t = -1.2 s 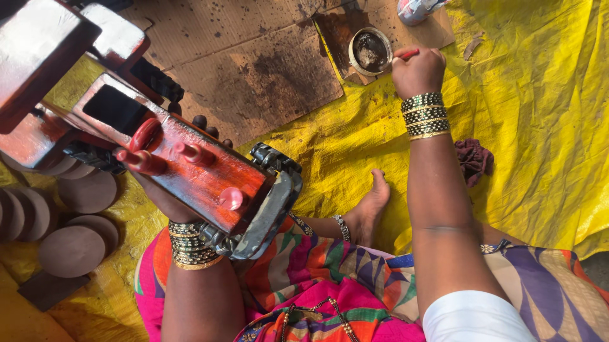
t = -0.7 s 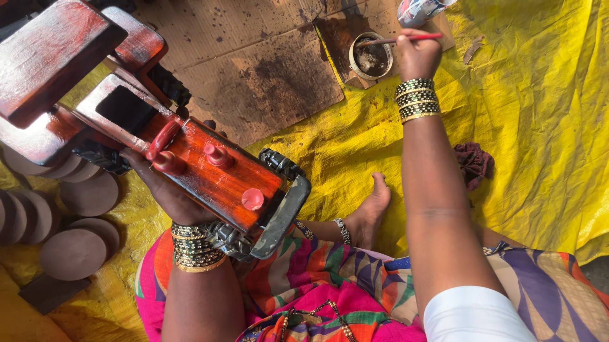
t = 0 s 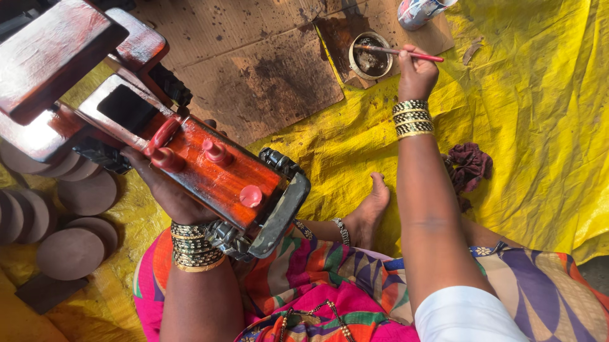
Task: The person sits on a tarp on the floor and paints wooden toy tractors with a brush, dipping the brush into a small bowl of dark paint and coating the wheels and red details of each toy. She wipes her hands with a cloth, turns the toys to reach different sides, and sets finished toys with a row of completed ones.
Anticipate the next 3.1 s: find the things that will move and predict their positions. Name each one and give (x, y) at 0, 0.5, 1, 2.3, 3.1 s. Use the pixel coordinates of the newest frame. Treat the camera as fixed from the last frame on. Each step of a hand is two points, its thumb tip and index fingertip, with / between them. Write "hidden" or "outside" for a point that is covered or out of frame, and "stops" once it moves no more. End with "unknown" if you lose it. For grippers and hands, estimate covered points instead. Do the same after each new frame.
red wooden toy tractor: (157, 136) (160, 134) (157, 135) (190, 115) (202, 110)
red-handled paintbrush: (400, 52) (409, 73) (400, 61) (397, 59) (433, 63)
left hand: (121, 152)/(171, 126) (125, 154)/(166, 125) (118, 147)/(174, 127) (134, 126)/(199, 88) (143, 121)/(208, 87)
right hand: (404, 51)/(406, 45) (414, 70)/(415, 67) (402, 52)/(401, 52) (400, 51)/(401, 48) (434, 53)/(433, 51)

